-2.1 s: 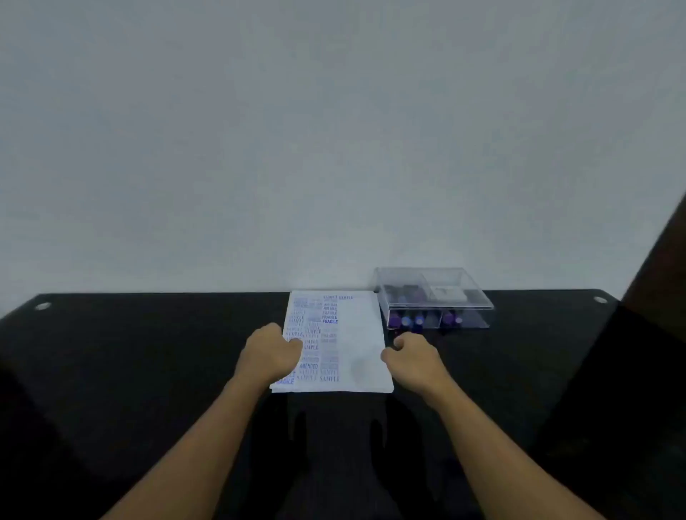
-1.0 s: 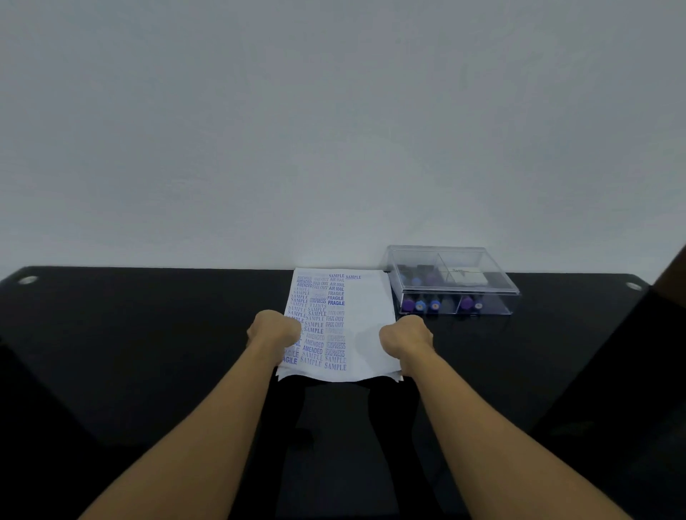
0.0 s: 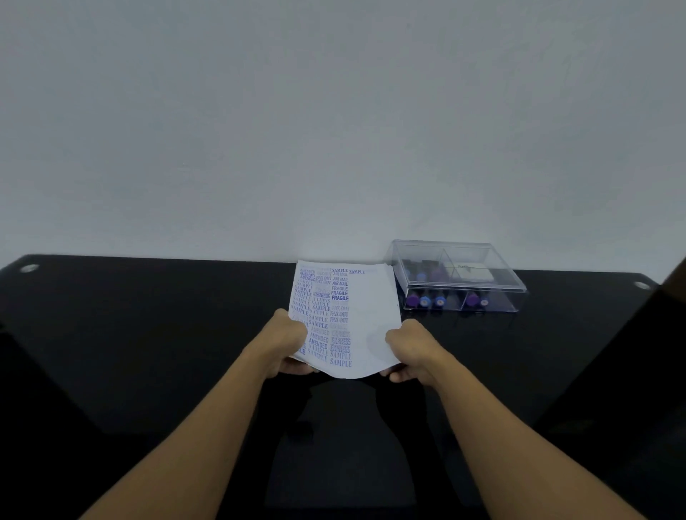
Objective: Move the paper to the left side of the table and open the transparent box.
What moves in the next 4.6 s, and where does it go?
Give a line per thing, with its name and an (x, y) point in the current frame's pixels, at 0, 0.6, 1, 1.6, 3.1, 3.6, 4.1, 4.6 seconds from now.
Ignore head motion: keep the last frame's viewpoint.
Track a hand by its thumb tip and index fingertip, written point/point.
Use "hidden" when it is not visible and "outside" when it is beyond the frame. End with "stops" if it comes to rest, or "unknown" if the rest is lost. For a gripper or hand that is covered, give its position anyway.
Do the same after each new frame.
stack of white paper with blue stamp marks: (345, 318) (341, 345) (342, 375) (336, 413) (338, 420) (336, 418) stops
left hand: (300, 335)/(321, 334) (286, 369)/(299, 357) (264, 428)/(298, 424) outside/(290, 478) outside/(257, 498) outside/(235, 450) (375, 335)/(364, 320) (411, 276)/(405, 279)
right hand: (394, 345)/(378, 348) (397, 368)/(385, 367) (407, 424)/(389, 422) (409, 471)/(402, 446) outside/(410, 516) outside/(424, 472) (410, 376)/(408, 379) (518, 280)/(515, 278)

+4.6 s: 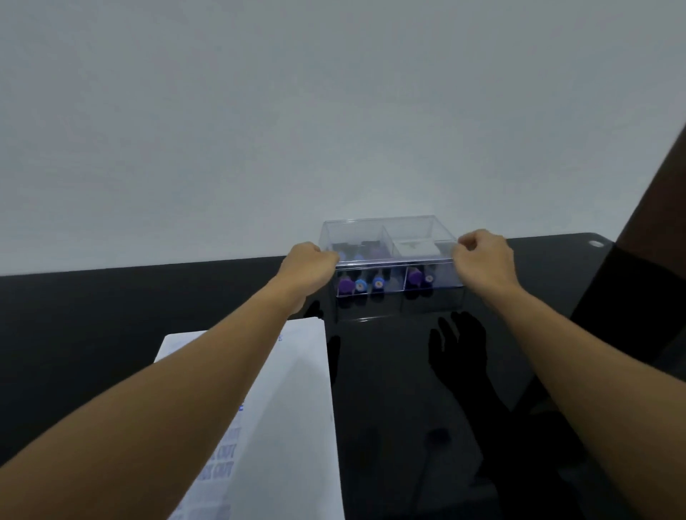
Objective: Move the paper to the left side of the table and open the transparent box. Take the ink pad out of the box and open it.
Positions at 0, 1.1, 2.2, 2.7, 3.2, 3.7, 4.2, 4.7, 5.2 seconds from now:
transparent compartment box: (393, 265) (419, 311) (465, 435) (466, 446) (463, 435) (476, 436) stops
transparent box lid: (390, 239) (416, 281) (462, 400) (464, 414) (464, 406) (469, 404) (365, 328) (155, 329) (70, 372)
white Artline ink pad tin: (417, 250) (439, 288) (499, 405) (505, 415) (499, 403) stops
left hand: (334, 254)/(329, 259) (352, 306)/(346, 316) (371, 472)/outside (376, 486)/outside (370, 439)/(351, 454) (373, 444)/(358, 485) (188, 367)/(208, 383) outside outside
right hand: (458, 246)/(457, 245) (500, 291)/(491, 287) (610, 429)/(602, 416) (622, 440)/(624, 440) (593, 401)/(588, 418) (599, 399)/(580, 408) (534, 320)/(508, 314) (267, 328)/(246, 337) (149, 388)/(145, 390)

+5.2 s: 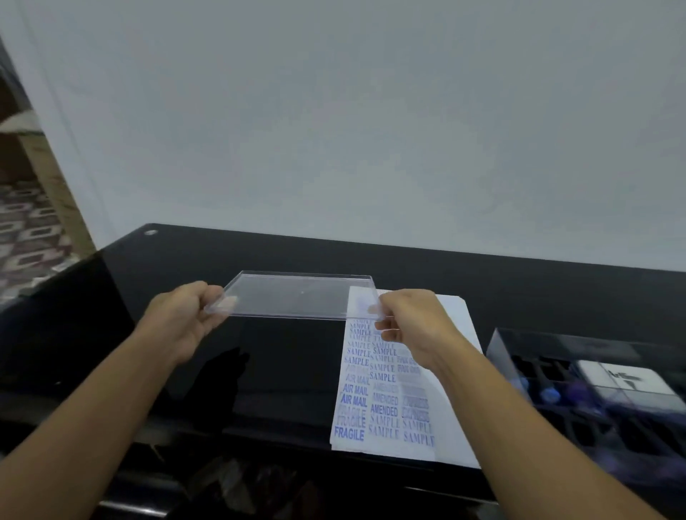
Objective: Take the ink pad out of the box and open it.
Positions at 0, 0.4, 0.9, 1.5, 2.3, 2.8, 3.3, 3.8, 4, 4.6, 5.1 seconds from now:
transparent box lid: (300, 296) (279, 303) (279, 310) stops
white Artline ink pad tin: (629, 384) (629, 384) (629, 384) (629, 384) (629, 384) (629, 384) (631, 385) (630, 385) (633, 385) (639, 365) (573, 308)
left hand: (215, 298)/(222, 295) (205, 305)/(207, 311) (205, 300)/(215, 307) (214, 301)/(214, 301) (481, 316)/(489, 311) (618, 315)/(605, 335) (638, 317)/(592, 327) (635, 319)/(589, 331) (636, 320)/(590, 333) (638, 316)/(643, 350) (536, 296)/(544, 304)
right hand: (382, 307)/(376, 309) (352, 325)/(350, 333) (346, 326)/(345, 328) (349, 325)/(343, 339) (512, 353)/(491, 359) (682, 353)/(673, 371) (653, 332)/(654, 329) (664, 331)/(661, 333) (669, 336)/(654, 338) (669, 337)/(664, 340) (624, 291)/(620, 281)

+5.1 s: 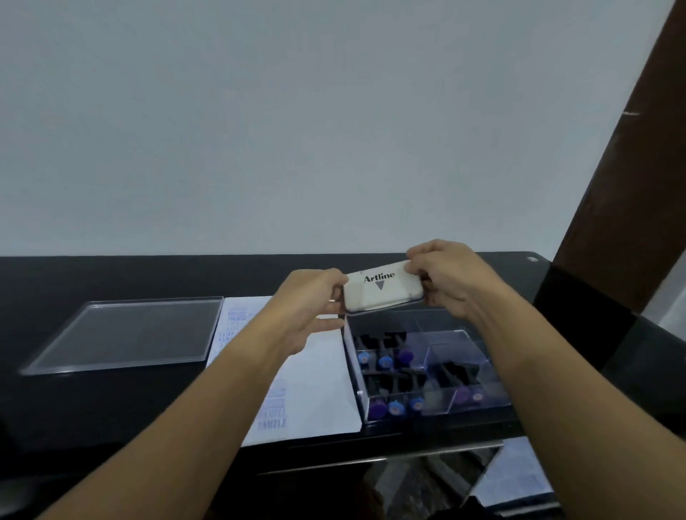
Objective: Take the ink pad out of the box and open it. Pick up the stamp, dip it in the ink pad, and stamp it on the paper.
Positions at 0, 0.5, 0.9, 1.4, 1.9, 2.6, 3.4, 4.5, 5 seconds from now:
white Artline ink pad tin: (383, 287) (195, 360) (143, 381) (146, 389) (150, 386) (152, 371) (148, 384) stops
left hand: (343, 281)/(353, 287) (151, 348)/(164, 359) (98, 361)/(112, 370) (99, 372)/(83, 386) (94, 365)/(107, 374) (82, 346)/(104, 367) (80, 344)/(83, 381) (347, 291)/(353, 298) (362, 329)/(356, 314)
right hand: (407, 269)/(404, 261) (218, 347)/(225, 336) (162, 402)/(166, 369) (160, 407)/(178, 380) (166, 399)/(175, 358) (193, 327)/(196, 347) (198, 346)/(208, 356) (382, 297)/(379, 313) (396, 333)/(387, 346)

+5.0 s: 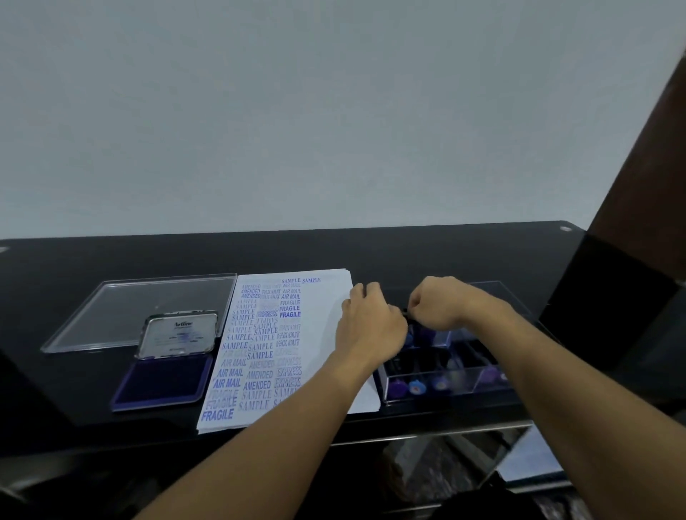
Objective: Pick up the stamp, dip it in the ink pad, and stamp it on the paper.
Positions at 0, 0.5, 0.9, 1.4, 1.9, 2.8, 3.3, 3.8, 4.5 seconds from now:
transparent compartment box: (456, 345) (467, 343) (483, 340) (461, 330) stops
black rubber stamp with purple handle: hidden hidden hidden (438, 280) (322, 273) (136, 347) (130, 359) stops
left hand: (386, 305)/(380, 290) (400, 302)/(391, 282) (417, 298)/(404, 276) (400, 282)/(385, 262) (264, 268)/(266, 254) (96, 366)/(106, 358) (100, 370)/(104, 345) (101, 370)/(107, 350) (101, 370)/(107, 354)
right hand: (424, 309)/(413, 322) (436, 308)/(430, 324) (445, 304)/(437, 314) (441, 279)/(441, 277) (321, 262)/(324, 269) (123, 353)/(141, 353) (120, 356)/(134, 355) (126, 358)/(138, 351) (126, 359)/(139, 352)

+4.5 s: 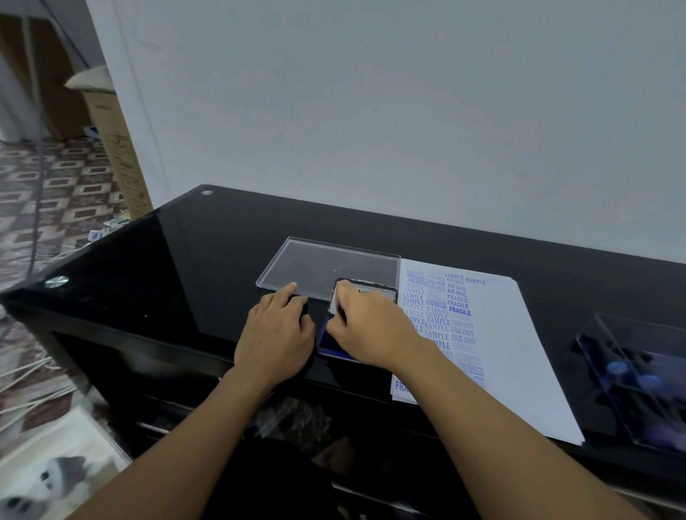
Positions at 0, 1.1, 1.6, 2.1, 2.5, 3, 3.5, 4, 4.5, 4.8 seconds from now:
black rubber stamp with purple handle: (342, 316) (343, 313) (359, 301) (472, 261) (492, 269) (482, 276) (476, 281) stops
left hand: (305, 314)/(304, 301) (305, 314)/(305, 299) (302, 305)/(303, 291) (406, 252)/(408, 251) (446, 261)/(440, 272) (446, 273)/(448, 277) (446, 277)/(447, 268) stops
right hand: (335, 312)/(346, 310) (336, 311)/(347, 307) (349, 301)/(357, 301) (466, 246)/(468, 256) (493, 249)/(491, 259) (479, 263)/(486, 271) (475, 267)/(482, 273) stops

